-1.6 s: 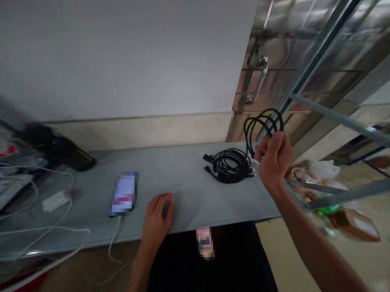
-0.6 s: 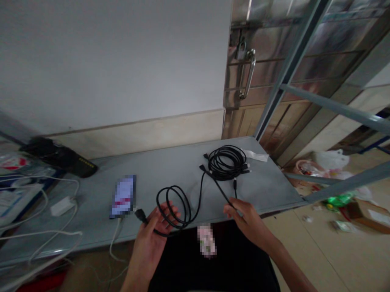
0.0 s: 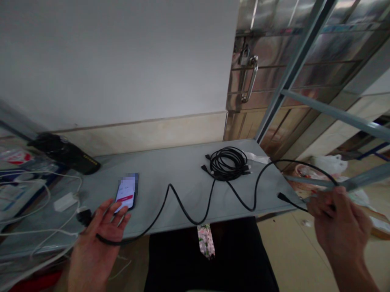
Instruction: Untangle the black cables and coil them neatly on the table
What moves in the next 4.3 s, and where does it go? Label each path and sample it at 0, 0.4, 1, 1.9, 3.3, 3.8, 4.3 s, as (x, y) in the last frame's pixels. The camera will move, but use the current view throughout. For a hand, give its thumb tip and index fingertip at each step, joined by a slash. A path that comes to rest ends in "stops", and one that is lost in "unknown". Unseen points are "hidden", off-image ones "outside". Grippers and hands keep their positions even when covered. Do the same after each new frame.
black cable: (204, 213) (209, 199) (193, 196) (187, 195) (172, 182) (164, 178) (164, 178)
left hand: (106, 210)/(112, 201) (137, 206)/(141, 200) (179, 193)/(186, 189) (175, 193)/(178, 196) (176, 196)/(180, 188) (173, 191)/(175, 183) (172, 192)/(174, 185)

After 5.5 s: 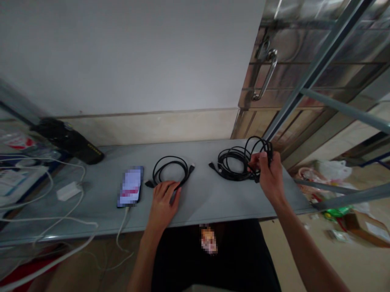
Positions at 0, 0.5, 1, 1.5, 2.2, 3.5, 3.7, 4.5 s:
black cable: (258, 154) (219, 202) (214, 190) (227, 215) (228, 212) (182, 214) (171, 193) (170, 177)
left hand: (179, 190)/(181, 184) (214, 214)/(213, 193) (165, 205)/(166, 188) (111, 211)/(116, 193) (170, 214)/(175, 200) (171, 222)/(165, 240) (161, 196)/(160, 204) (168, 186)/(160, 201)
right hand: (262, 151)/(261, 157) (223, 217)/(216, 201) (280, 198)/(267, 203) (374, 209)/(364, 219) (284, 209)/(266, 202) (188, 232)/(186, 232) (189, 202)/(183, 203) (195, 176)/(183, 172)

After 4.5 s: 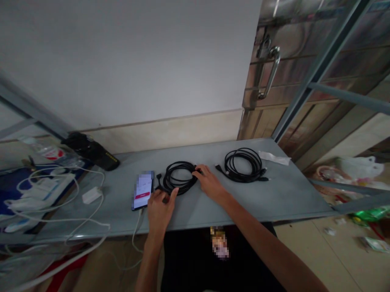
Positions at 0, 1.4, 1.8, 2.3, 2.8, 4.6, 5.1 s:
black cable: hidden (243, 163) (243, 163) (244, 166) (246, 164) (215, 201) (222, 228)
left hand: (176, 189)/(170, 203) (179, 189)/(176, 180) (181, 190)/(179, 181) (179, 191)/(180, 183) (178, 191)/(179, 185) (161, 214)/(164, 207) (148, 213)/(151, 204)
right hand: (203, 179)/(191, 174) (210, 181)/(207, 171) (245, 180)/(243, 175) (244, 181)/(246, 179) (249, 177)/(253, 175) (304, 199)/(290, 198) (355, 201)/(338, 202)

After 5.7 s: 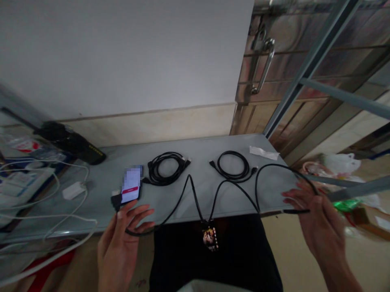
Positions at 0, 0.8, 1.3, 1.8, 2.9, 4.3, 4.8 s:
black cable: (208, 217) (174, 214) (169, 175) (166, 169) stops
left hand: (128, 211)/(136, 204) (163, 211)/(173, 202) (154, 177)/(158, 177) (170, 181)/(173, 174) (179, 189)/(180, 183) unknown
right hand: (312, 197)/(299, 195) (189, 246)/(181, 245) (179, 193)/(176, 193) (180, 181)/(174, 174) (236, 180)/(237, 179) stops

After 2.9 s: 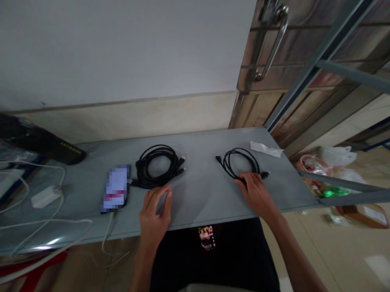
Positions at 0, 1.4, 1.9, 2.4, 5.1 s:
black cable: (241, 164) (241, 164) (241, 164) (232, 177) (190, 220)
right hand: (236, 182)/(237, 180) (237, 181)/(235, 182) (237, 182)/(235, 182) (237, 186)/(231, 184) (201, 217)/(193, 217)

